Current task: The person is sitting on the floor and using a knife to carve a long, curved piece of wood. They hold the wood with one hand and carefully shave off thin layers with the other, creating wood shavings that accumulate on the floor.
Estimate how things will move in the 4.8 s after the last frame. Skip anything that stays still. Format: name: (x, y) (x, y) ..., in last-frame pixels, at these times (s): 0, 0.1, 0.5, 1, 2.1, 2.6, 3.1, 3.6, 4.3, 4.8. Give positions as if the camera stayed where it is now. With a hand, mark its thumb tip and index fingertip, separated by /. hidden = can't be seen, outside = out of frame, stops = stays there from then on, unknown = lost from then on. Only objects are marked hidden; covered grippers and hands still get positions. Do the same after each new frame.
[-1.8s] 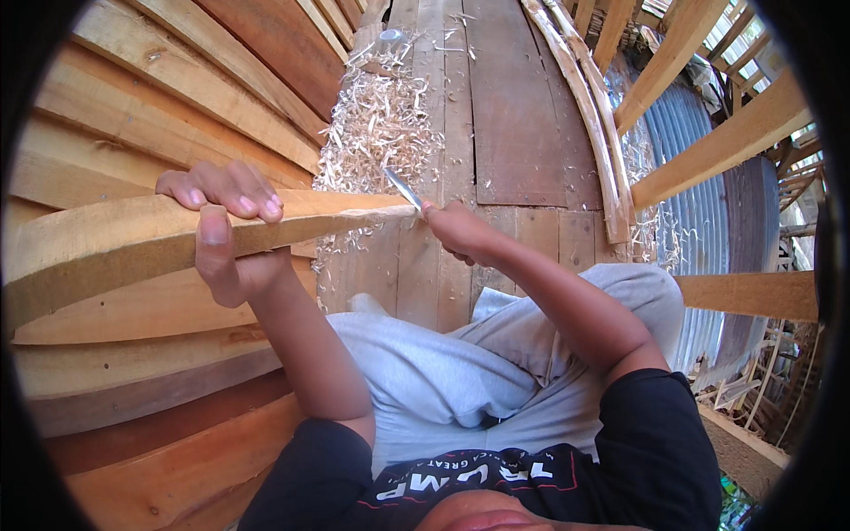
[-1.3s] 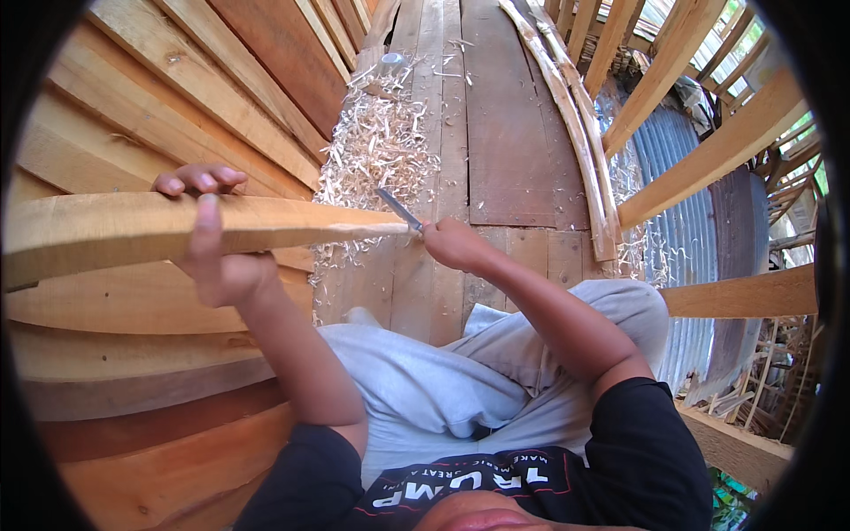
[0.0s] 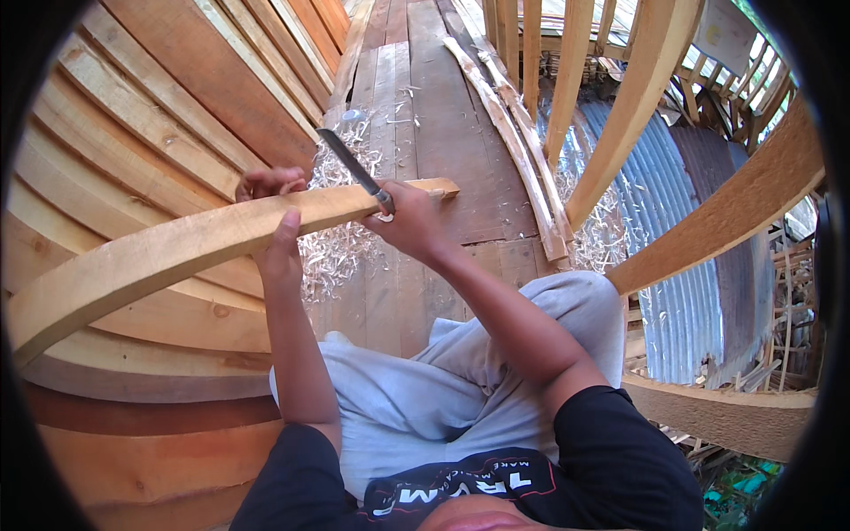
long curved wooden stave: (186, 246) (182, 246) (159, 278) (154, 262) (161, 278) (157, 233) (169, 113) (232, 63) outside (164, 56)
carving knife with dark handle: (367, 183) (373, 178) (390, 171) (438, 143) (457, 121) (454, 152) (422, 180) (403, 185) (419, 177) (434, 158)
left hand: (291, 216)/(261, 174) (260, 239)/(219, 182) (131, 328)/(112, 266) (214, 280)/(177, 214) (218, 217)/(173, 236) (119, 226)/(73, 226) (109, 51)/(73, 72) outside/(131, 2) unknown
right hand: (362, 221)/(369, 184) (367, 221)/(374, 192) (388, 209)/(396, 186) (433, 184)/(441, 167) (460, 156)/(472, 153) (461, 172)/(464, 180) (433, 190)/(436, 207) (416, 191)/(417, 204) (426, 185)/(427, 202) (442, 170)/(438, 186)

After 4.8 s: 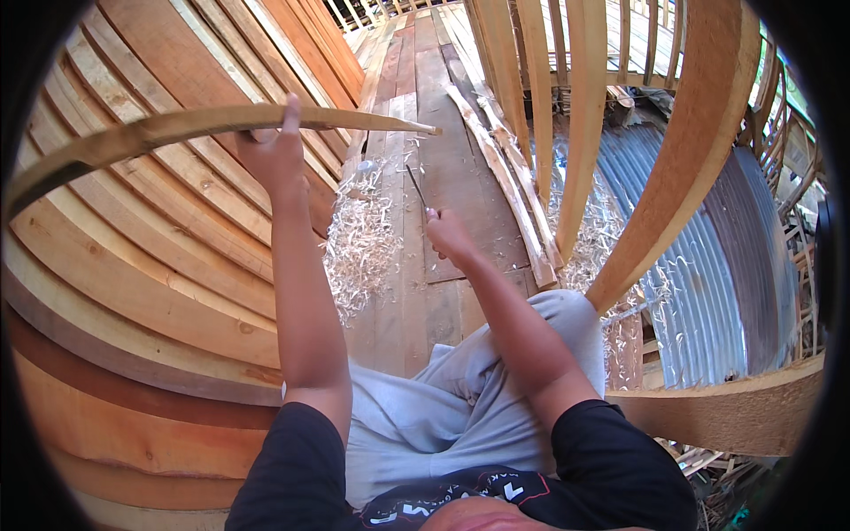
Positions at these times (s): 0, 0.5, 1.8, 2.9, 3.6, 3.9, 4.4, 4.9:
long curved wooden stave: (199, 123) (233, 208) (317, 220) (350, 256) (358, 290) (355, 271) (375, 265) (378, 274)
carving knife with dark handle: (424, 200) (418, 201) (434, 201) (446, 190) (448, 192) (428, 192) (413, 225) (410, 250)
left hand: (294, 103)/(248, 107) (324, 174)/(296, 164) (381, 190)/(358, 181) (302, 263)/(351, 255) (313, 285)/(353, 304) (321, 281)/(351, 283) (341, 279)/(365, 293) (364, 302)/(384, 290)
right hand: (430, 211)/(430, 224) (424, 212)/(426, 225) (427, 210)/(423, 231) (412, 202)/(420, 206) (443, 199)/(434, 213) (429, 203)/(437, 209) (422, 236)/(432, 236) (426, 237)/(446, 257)

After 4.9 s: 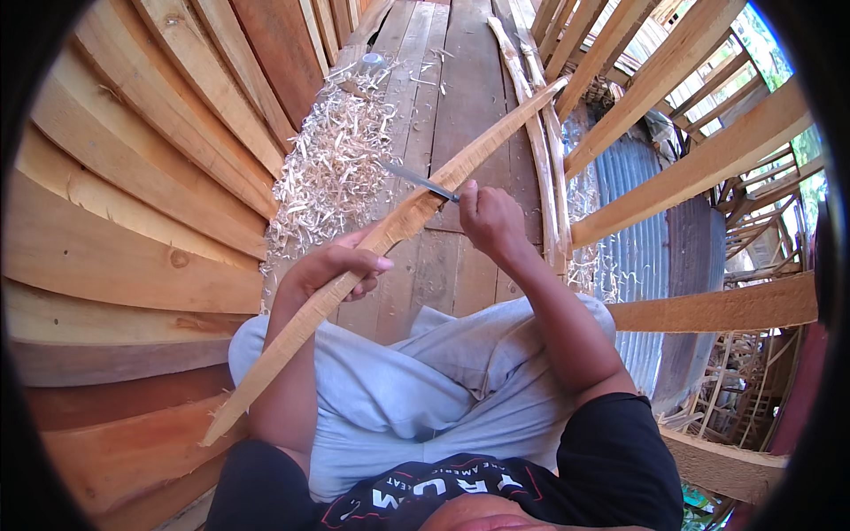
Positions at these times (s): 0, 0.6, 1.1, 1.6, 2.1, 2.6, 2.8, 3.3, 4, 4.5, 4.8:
long curved wooden stave: (405, 219) (410, 216) (419, 215) (425, 217) (409, 223) (408, 223) (411, 223) (408, 226) (406, 225) (417, 227) (412, 227)
carving knife with dark handle: (436, 190) (452, 171) (460, 164) (469, 163) (528, 128) (470, 158) (466, 157) (551, 153) (471, 158) (472, 166) (444, 182)
left hand: (384, 259)/(400, 238) (391, 262)/(407, 233) (397, 262)/(414, 227) (411, 255)/(427, 227) (384, 264)/(405, 233) (392, 261)/(408, 232) (393, 261)/(408, 233) (396, 259)/(411, 233) (394, 260)/(410, 232) (406, 273)/(420, 231) (394, 270)/(413, 235)
right hand: (467, 185)/(475, 213) (484, 167)/(490, 191) (494, 160)/(498, 183) (505, 155)/(511, 180) (538, 135)/(546, 157) (492, 155)/(491, 190) (467, 164)/(487, 198) (557, 141)/(549, 173) (488, 173)/(491, 177) (502, 165)/(507, 187) (479, 173)/(491, 199)

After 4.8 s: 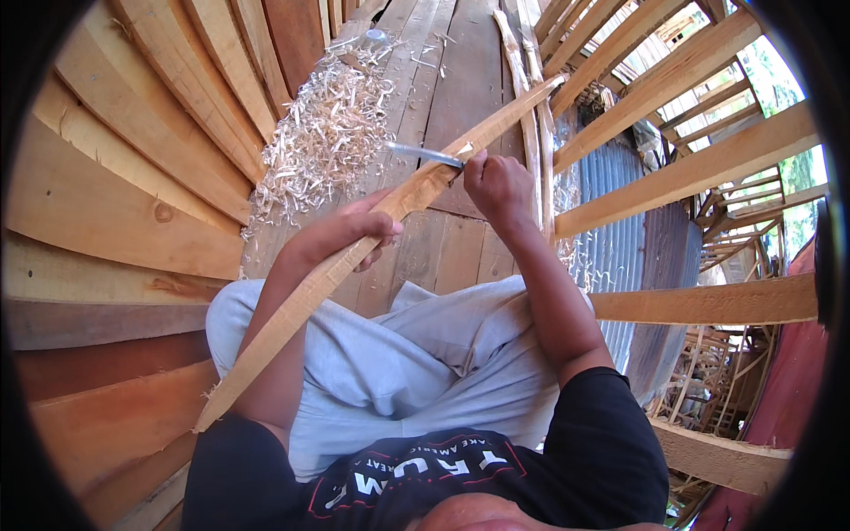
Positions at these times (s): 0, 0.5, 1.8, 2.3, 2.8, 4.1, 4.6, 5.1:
carving knife with dark handle: (442, 159) (472, 138) (464, 150) (458, 140) (467, 141) (477, 129) (483, 131) (541, 117)
left hand: (393, 235)/(409, 206) (413, 223)/(422, 196) (386, 244)/(396, 200) (383, 228)/(399, 202) (390, 231)/(402, 199) (396, 223)/(411, 200) (405, 228)/(415, 200) (395, 245)/(403, 208)
right hand: (478, 154)/(486, 181) (504, 144)/(504, 168) (479, 156)/(487, 190) (475, 154)/(483, 164) (480, 156)/(481, 183) (491, 143)/(501, 158) (497, 145)/(503, 157) (541, 131)/(531, 147)

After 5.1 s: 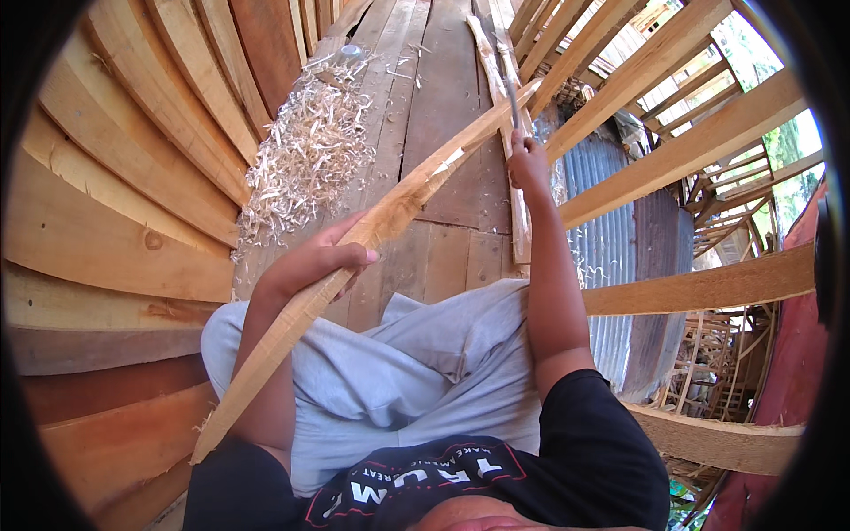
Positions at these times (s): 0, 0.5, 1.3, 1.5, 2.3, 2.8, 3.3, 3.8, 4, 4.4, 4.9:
long curved wooden stave: (392, 214) (389, 206) (390, 211) (394, 212) (397, 211) (401, 216) (404, 218) (403, 214) (374, 212) (351, 203) (344, 189)
carving knife with dark handle: (515, 117) (471, 133) (474, 148) (517, 144) (459, 154) (465, 151) (460, 151) (544, 149) (491, 121) (477, 122) (475, 114)
left hand: (373, 259)/(381, 221) (363, 246)/(378, 219) (369, 254)/(376, 217) (374, 254)/(382, 217) (376, 254)/(385, 222) (387, 256)/(394, 217) (390, 264)/(395, 221) (370, 251)/(389, 224) (350, 244)/(373, 218) (319, 215)/(353, 212) (263, 231)/(319, 211)
right hand: (516, 132)/(507, 148) (493, 140)/(481, 162) (476, 137)/(489, 173) (523, 138)/(512, 167) (467, 159)/(468, 167) (482, 151)/(483, 175) (484, 150)/(487, 172) (525, 138)/(525, 166) (484, 128)/(467, 157) (464, 121)/(451, 149) (453, 118)/(446, 140)

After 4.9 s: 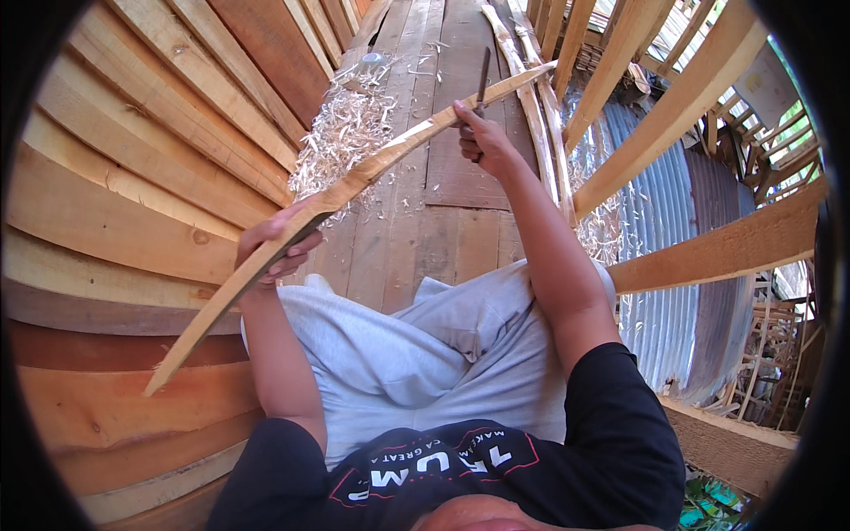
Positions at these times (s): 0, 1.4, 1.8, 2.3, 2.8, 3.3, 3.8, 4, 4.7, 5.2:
long curved wooden stave: (356, 179) (224, 87) (137, 148) (117, 174) (147, 128) (238, 202) (246, 223) (261, 215) (278, 186) (279, 185)
carving knife with dark handle: (481, 96) (468, 38) (491, 53) (483, 61) (463, 75) (337, 135) (394, 109) (365, 142) (339, 164) (370, 123)
left hand: (277, 217)/(330, 200) (171, 150)/(128, 113) (57, 244)/(36, 202) (51, 275)/(24, 244) (56, 149)/(85, 125) (166, 244)/(171, 240) (202, 270)/(191, 258) (233, 264)/(214, 249) (260, 231)/(238, 223) (269, 225)/(246, 217)
right hand: (459, 103)/(459, 125) (460, 56)/(458, 71) (477, 63)/(493, 58) (470, 75)/(470, 86) (451, 73)/(448, 121) (391, 128)/(400, 165) (418, 121)/(428, 160) (404, 127)/(413, 162) (399, 136)/(413, 173) (404, 124)/(416, 155)

